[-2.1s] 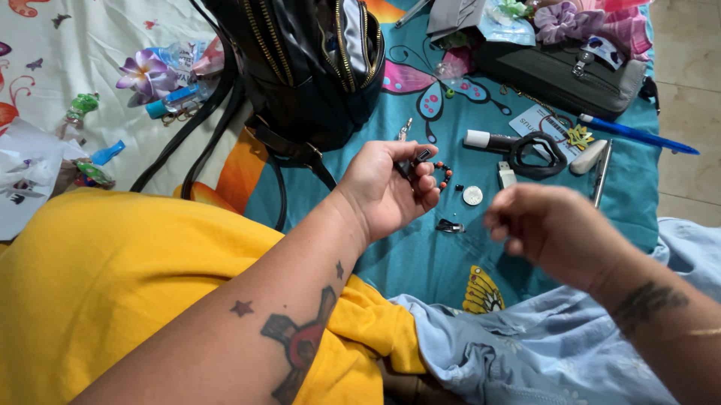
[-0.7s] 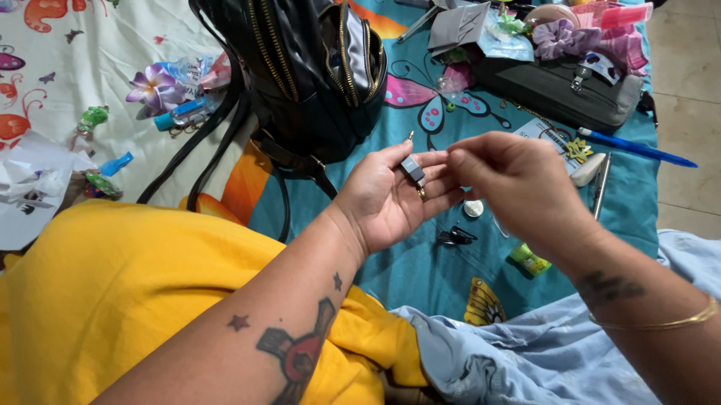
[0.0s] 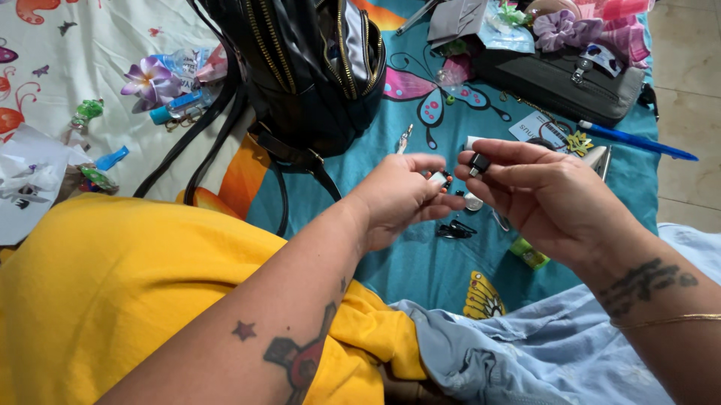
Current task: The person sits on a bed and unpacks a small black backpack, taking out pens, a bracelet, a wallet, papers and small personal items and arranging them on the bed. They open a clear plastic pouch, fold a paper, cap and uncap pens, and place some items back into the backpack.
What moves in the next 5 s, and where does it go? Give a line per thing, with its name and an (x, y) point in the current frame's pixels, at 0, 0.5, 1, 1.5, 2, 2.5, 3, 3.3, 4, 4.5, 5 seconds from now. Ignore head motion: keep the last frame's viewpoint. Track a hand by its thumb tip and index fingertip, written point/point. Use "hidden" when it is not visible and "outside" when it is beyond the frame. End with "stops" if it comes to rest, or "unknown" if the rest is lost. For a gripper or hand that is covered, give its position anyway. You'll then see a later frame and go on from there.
small black backpack: (312, 74) (312, 74) (312, 74) (312, 74) (281, 30) (310, 65) (313, 85) (301, 107) (293, 107) stops
silver-gray USB adapter: (437, 180) (461, 162) (462, 167) hidden hidden hidden hidden hidden hidden hidden hidden
black USB adapter: (479, 164) (483, 167) (477, 178) (474, 192) (460, 163) hidden hidden hidden hidden hidden hidden
left hand: (441, 182)/(446, 163) (444, 155)/(454, 147) (448, 150)/(466, 140) (463, 167)/(470, 158) (355, 73)/(303, 12) (369, 89)/(362, 69) (296, 49)/(306, 50) (297, 88)/(295, 91) (291, 119)/(297, 129) (297, 122)/(303, 134) (303, 105)/(312, 115)
right hand: (497, 164)/(473, 147) (499, 169)/(480, 154) (492, 181)/(477, 164) (493, 149)/(469, 163) (457, 133)/(437, 133) outside/(383, 25) (370, 17)/(386, 36) (362, 25)/(375, 46) (364, 33)/(372, 53) (360, 33)/(368, 53) (361, 37)/(373, 56)

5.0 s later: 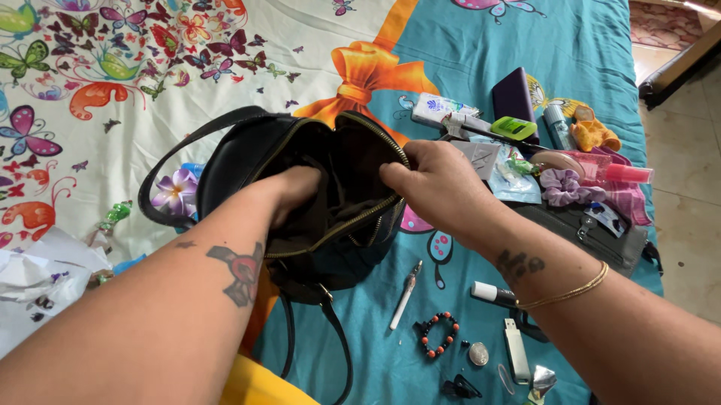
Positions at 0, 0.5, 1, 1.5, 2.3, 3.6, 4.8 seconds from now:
clear plastic pouch: hidden hidden hidden hidden hidden (410, 142) (557, 178)
left hand: (320, 191)/(327, 196) (321, 179)/(322, 178) (365, 200)/(355, 183) (358, 214)/(346, 199) (348, 232)/(343, 223) (430, 167)/(443, 141) (504, 194)/(491, 170)
right hand: (388, 170)/(396, 182) (392, 165)/(398, 176) (406, 169)/(408, 181) (417, 164)/(427, 169) (402, 171)/(416, 173) (429, 151)/(422, 179) (596, 165)/(603, 196)

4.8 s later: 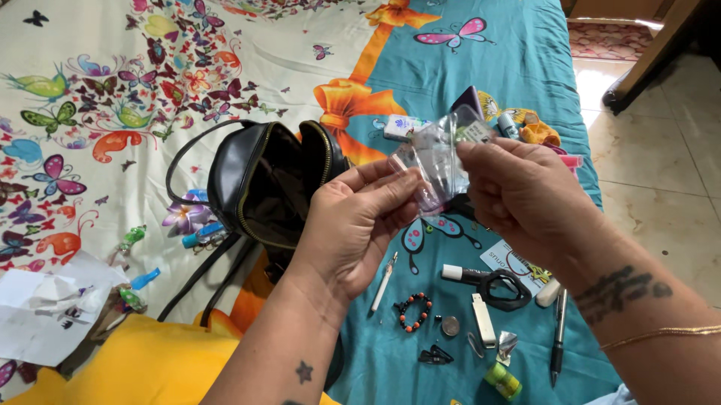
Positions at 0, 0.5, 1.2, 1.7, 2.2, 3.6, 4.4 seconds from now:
clear plastic pouch: (442, 160) (419, 169) (411, 159) (411, 170) (420, 173) (427, 185) (429, 182)
left hand: (403, 175)/(398, 162) (385, 182)/(385, 173) (370, 180)/(365, 166) (388, 186)/(382, 177) (399, 186)/(406, 183) (413, 191)/(421, 195) (419, 193)/(421, 205)
right hand: (467, 147)/(479, 168) (441, 164)/(451, 184) (455, 160)/(449, 179) (427, 185)/(432, 178) (411, 203)/(419, 205) (422, 200)/(422, 213) (426, 209)/(424, 221)

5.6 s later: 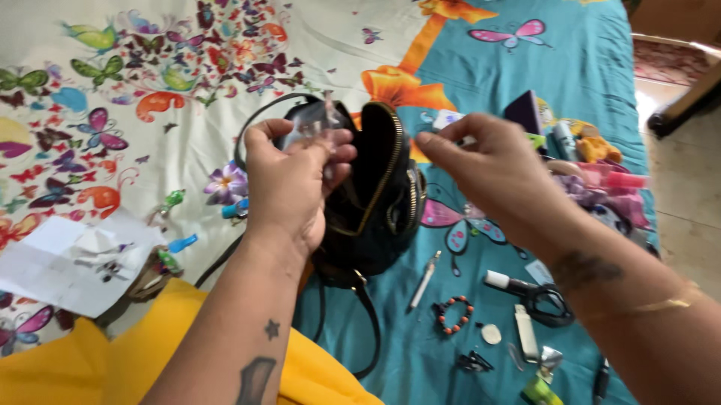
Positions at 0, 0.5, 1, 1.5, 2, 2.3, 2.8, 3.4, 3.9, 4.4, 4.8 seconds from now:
small black backpack: (360, 197) (339, 174) (347, 183) (337, 172) (338, 181) (343, 179) (338, 171) (352, 183) (342, 180) (343, 155) (333, 169)
left hand: (332, 136)/(314, 122) (387, 155)/(373, 170) (333, 183)/(330, 174) (380, 186)/(376, 186) (360, 192)/(362, 195) (367, 163)/(376, 155) (405, 147)/(413, 136) (332, 127)/(335, 119) (356, 147)/(378, 145) (367, 145)/(364, 137) (349, 144)/(361, 136)
right hand: (423, 142)/(435, 154) (408, 175)/(416, 197) (404, 186)/(409, 201) (383, 173)/(391, 186) (414, 190)/(410, 201) (425, 170)/(420, 189) (507, 122)/(452, 140) (374, 178)/(370, 154) (391, 192)/(389, 162) (473, 278)/(464, 257) (509, 306)/(497, 291)

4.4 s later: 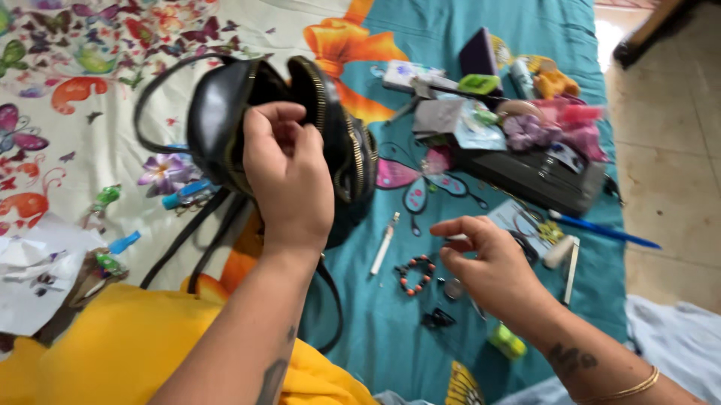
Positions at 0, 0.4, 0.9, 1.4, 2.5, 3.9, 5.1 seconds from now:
small black backpack: (282, 146) (282, 161) (262, 167) (268, 171) (271, 170) (271, 170) (309, 162)
clear plastic pouch: hidden hidden hidden hidden hidden (380, 175) (363, 213)
black USB adapter: hidden hidden hidden hidden hidden (412, 233) (369, 225)
left hand: (306, 132)/(301, 123) (296, 132)/(307, 122) (330, 162)/(331, 167) (305, 167)/(309, 170) (456, 225)/(452, 202) (375, 155)/(367, 161) (283, 168)/(281, 151)
right hand: (440, 256)/(430, 235) (480, 278)/(467, 264) (432, 270)/(421, 267) (420, 277)/(412, 276) (447, 178)/(423, 182) (389, 173)/(382, 198) (345, 174)/(333, 186)

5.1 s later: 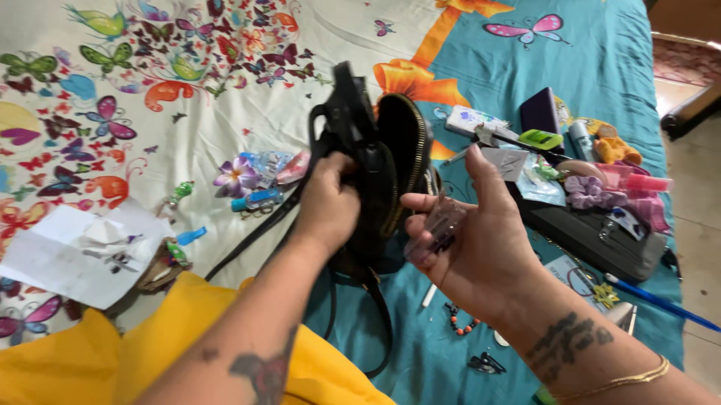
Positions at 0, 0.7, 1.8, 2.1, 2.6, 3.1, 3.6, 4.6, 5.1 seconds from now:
small black backpack: (374, 174) (404, 178) (416, 175) (409, 181) (410, 182) (385, 173) stops
white pen: (430, 294) (430, 294) (430, 294) (430, 294) (430, 294) (430, 294) (430, 294) (438, 259) (460, 293)
silver and black pen: (632, 322) (632, 322) (632, 322) (632, 322) (632, 322) (632, 322) (632, 322) (632, 322) (598, 330)
black hair tie: hidden hidden hidden hidden hidden hidden (564, 288) (486, 283) (486, 283)
left hand: (348, 177)/(346, 160) (378, 211)/(378, 185) (371, 172)/(369, 157) (345, 188)/(341, 162) (338, 185)/(328, 173) (463, 226)/(465, 207) (420, 258)/(426, 228) (437, 259)/(439, 250) (463, 272)/(478, 291)
right hand: (425, 189)/(410, 199) (366, 172)/(373, 161) (362, 159)/(361, 151) (358, 191)/(363, 189) (355, 196)/(349, 188) (540, 269)/(516, 251) (553, 299)/(566, 274) (584, 287)/(588, 278) (581, 307)/(570, 297)

